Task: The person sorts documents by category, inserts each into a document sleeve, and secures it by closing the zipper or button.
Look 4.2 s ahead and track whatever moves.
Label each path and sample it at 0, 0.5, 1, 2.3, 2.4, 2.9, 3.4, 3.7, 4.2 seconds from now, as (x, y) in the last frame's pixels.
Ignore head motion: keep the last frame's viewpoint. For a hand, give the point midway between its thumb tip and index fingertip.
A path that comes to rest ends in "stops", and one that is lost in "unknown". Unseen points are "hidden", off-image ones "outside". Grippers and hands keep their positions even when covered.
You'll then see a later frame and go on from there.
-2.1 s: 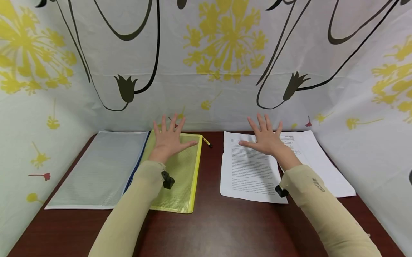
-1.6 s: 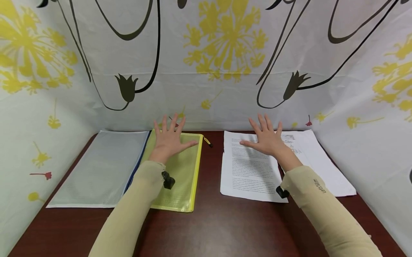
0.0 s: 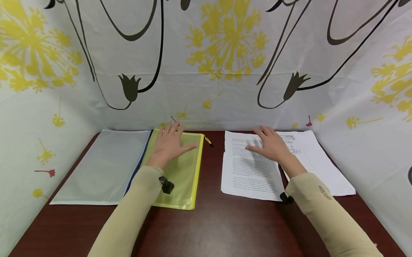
left hand: (194, 134) (193, 137) (194, 141) (199, 154) (200, 155) (202, 160) (204, 166) (204, 170) (202, 171)
right hand: (255, 138) (256, 141) (258, 144) (264, 151) (265, 151) (269, 153) (270, 156) (270, 157) (273, 155)

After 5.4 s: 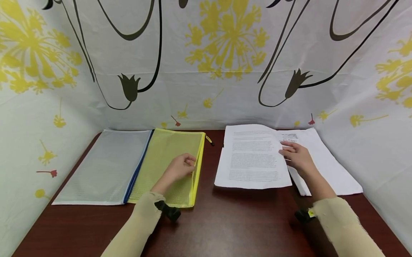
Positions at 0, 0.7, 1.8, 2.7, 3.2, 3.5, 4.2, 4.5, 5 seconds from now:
white printed text document: (252, 156) (246, 167) (238, 169) (231, 168) (226, 169) (224, 171) (225, 171) (222, 171) (218, 171)
left hand: (199, 165) (199, 164) (204, 166) (206, 166) stops
right hand: (284, 146) (273, 152) (265, 153) (261, 152) (258, 152) (255, 153) (257, 157) (253, 157) (252, 158)

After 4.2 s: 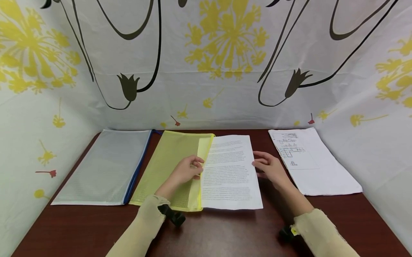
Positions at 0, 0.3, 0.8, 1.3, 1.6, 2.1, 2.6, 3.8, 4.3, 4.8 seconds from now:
white printed text document: (225, 171) (221, 170) (218, 171) (216, 172) (214, 171) (210, 171) (207, 170) (197, 168) (192, 168) (188, 169)
right hand: (257, 157) (253, 156) (252, 158) (249, 162) (246, 161) (241, 159) (240, 163) (230, 165) (224, 166) (220, 166)

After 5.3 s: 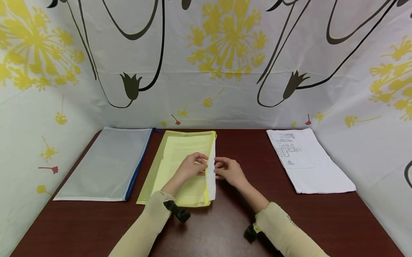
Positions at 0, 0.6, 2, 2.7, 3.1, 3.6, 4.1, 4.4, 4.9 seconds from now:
left hand: (212, 162) (212, 162) (211, 161) (211, 164) (210, 165) (208, 158) (212, 151) (213, 148) (213, 146)
right hand: (217, 165) (213, 164) (210, 172) (212, 171) (216, 170) (221, 166) (224, 160) (225, 153) (223, 141)

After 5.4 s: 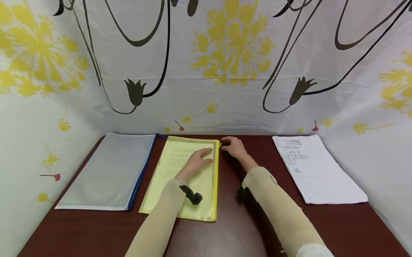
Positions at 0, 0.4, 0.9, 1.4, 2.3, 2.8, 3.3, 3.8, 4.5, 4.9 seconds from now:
right hand: (225, 143) (223, 144) (222, 140) (221, 139) (231, 146) (232, 149) stops

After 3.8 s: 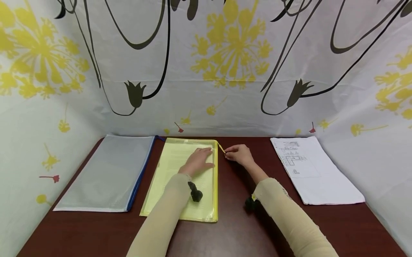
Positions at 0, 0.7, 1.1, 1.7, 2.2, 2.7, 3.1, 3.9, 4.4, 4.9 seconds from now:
right hand: (229, 152) (229, 153) (229, 152) (233, 153) (234, 157) (235, 158) (235, 160) (236, 169) (235, 175) (236, 183)

